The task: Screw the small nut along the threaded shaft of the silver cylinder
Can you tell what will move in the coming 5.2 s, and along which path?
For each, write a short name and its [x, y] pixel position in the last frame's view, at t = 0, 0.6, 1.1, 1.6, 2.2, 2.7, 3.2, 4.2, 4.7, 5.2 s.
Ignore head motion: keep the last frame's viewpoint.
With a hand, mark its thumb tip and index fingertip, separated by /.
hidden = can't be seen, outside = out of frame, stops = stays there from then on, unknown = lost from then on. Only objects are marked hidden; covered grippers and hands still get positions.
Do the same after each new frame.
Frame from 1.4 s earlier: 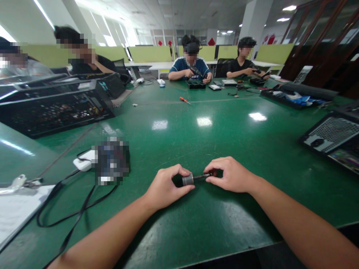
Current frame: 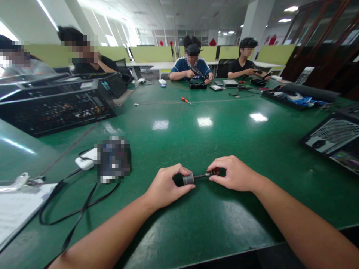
silver cylinder with threaded shaft: [190, 179] [188, 177] [171, 144] [173, 122] [180, 123] [181, 125] [190, 128] [217, 160] [214, 158] [191, 168]
smartphone: [114, 159] [114, 159] [114, 159] [114, 159] [114, 159] [114, 159] [114, 159] [109, 151] [91, 149] [91, 149]
left hand: [193, 185]/[188, 179] [192, 184]/[187, 178] [178, 146]/[172, 143] [179, 125]/[172, 120] [185, 129]/[179, 122] [186, 131]/[181, 125] [197, 133]/[193, 116] [126, 151]/[107, 127] [145, 143]/[138, 131] [197, 178]/[193, 166]
right hand: [211, 179]/[208, 175] [213, 177]/[210, 174] [214, 146]/[213, 142] [215, 117]/[215, 115] [192, 119]/[192, 118] [191, 123]/[191, 122] [192, 120]/[189, 122] [212, 146]/[206, 149] [210, 146]/[206, 148] [201, 169]/[198, 162]

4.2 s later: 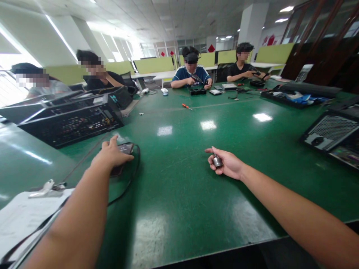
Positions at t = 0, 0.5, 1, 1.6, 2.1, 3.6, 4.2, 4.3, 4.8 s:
silver cylinder with threaded shaft: [217, 161] [214, 159] [192, 170] [195, 201] [195, 199] [191, 195] stops
small dark nut: hidden hidden hidden [206, 198] [206, 196] [209, 189] [211, 190] stops
smartphone: [120, 157] [108, 156] stops
left hand: [134, 157]/[118, 136] [150, 149]/[144, 138] [198, 179]/[194, 167] [194, 207]/[196, 199] [195, 206]/[195, 196] [193, 201]/[190, 194] stops
right hand: [211, 148]/[206, 151] [209, 148]/[206, 151] [201, 170]/[198, 164] [210, 206]/[206, 200] [206, 205]/[203, 199] [208, 196]/[207, 194] [209, 196]/[209, 194] stops

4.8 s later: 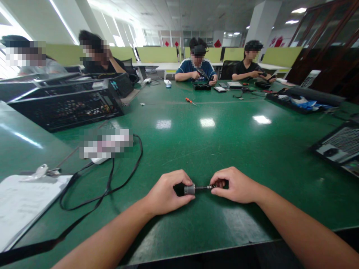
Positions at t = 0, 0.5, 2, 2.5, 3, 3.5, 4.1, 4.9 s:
silver cylinder with threaded shaft: [190, 190] [189, 189] [188, 125] [187, 123] [191, 126] [200, 163] [194, 181] [196, 182]
small dark nut: [214, 187] [215, 186] hidden hidden hidden [209, 162] [204, 180] [205, 181]
left hand: [192, 196]/[191, 189] [191, 195]/[189, 188] [190, 127]/[190, 123] [189, 125]/[188, 120] [195, 131]/[193, 122] [205, 170]/[200, 162] [200, 189]/[194, 179] [201, 190]/[197, 180]
right hand: [212, 193]/[211, 190] [214, 192]/[213, 189] [201, 121]/[201, 119] [197, 122]/[199, 121] [194, 124]/[195, 123] [207, 136]/[203, 135] [206, 186]/[200, 174] [205, 197]/[203, 179]

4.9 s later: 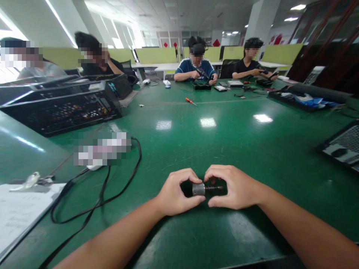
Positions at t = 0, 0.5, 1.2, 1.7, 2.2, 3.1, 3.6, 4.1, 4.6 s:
small dark nut: [209, 188] [210, 187] [210, 188] [210, 188] [213, 191] [216, 189] [218, 188] stops
right hand: [209, 207]/[207, 186] [213, 200]/[208, 187] [212, 194]/[210, 189] [214, 193]/[213, 189] [216, 195]/[215, 192] [219, 193]/[218, 191] [221, 193]/[220, 190] stops

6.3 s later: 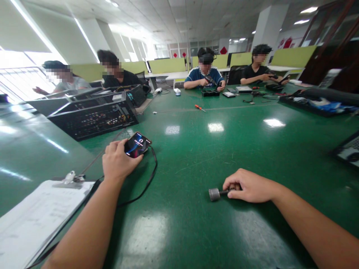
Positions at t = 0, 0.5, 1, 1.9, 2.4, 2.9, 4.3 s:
silver cylinder with threaded shaft: [215, 194] [214, 195] [215, 194] [215, 194] [214, 192] [216, 194] [216, 205]
left hand: [140, 154]/[129, 140] [140, 153]/[128, 140] [143, 151]/[123, 138] [141, 151]/[124, 136] [152, 147]/[138, 132] [219, 202]/[217, 195] [219, 211]/[217, 206]
right hand: [229, 197]/[226, 196] [229, 197]/[226, 196] [230, 197]/[225, 196] [230, 197]/[225, 196] [229, 195]/[224, 193] [228, 199]/[221, 194] [227, 210]/[224, 206]

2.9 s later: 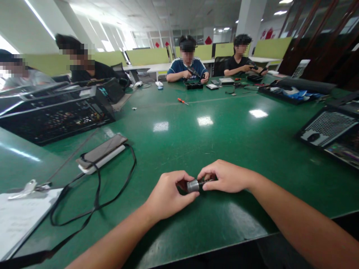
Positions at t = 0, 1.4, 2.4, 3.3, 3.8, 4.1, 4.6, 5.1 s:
silver cylinder with threaded shaft: [193, 186] [192, 197] [189, 195] [187, 194] [186, 193] [187, 194] [186, 194] [170, 132]
small dark nut: hidden [201, 194] [206, 190] [210, 186] [211, 185] [212, 186] [215, 186] hidden
left hand: [196, 193]/[194, 187] [195, 202]/[192, 197] [192, 201]/[189, 195] [192, 199]/[187, 193] [191, 199]/[188, 192] [191, 199]/[188, 193] [191, 200]/[187, 194] [177, 132]/[173, 130]
right hand: [204, 190]/[199, 186] [202, 200]/[200, 196] [208, 196]/[206, 192] [210, 192]/[208, 189] [212, 192]/[210, 189] [213, 193]/[210, 189] [218, 192]/[215, 189] [208, 133]/[210, 131]

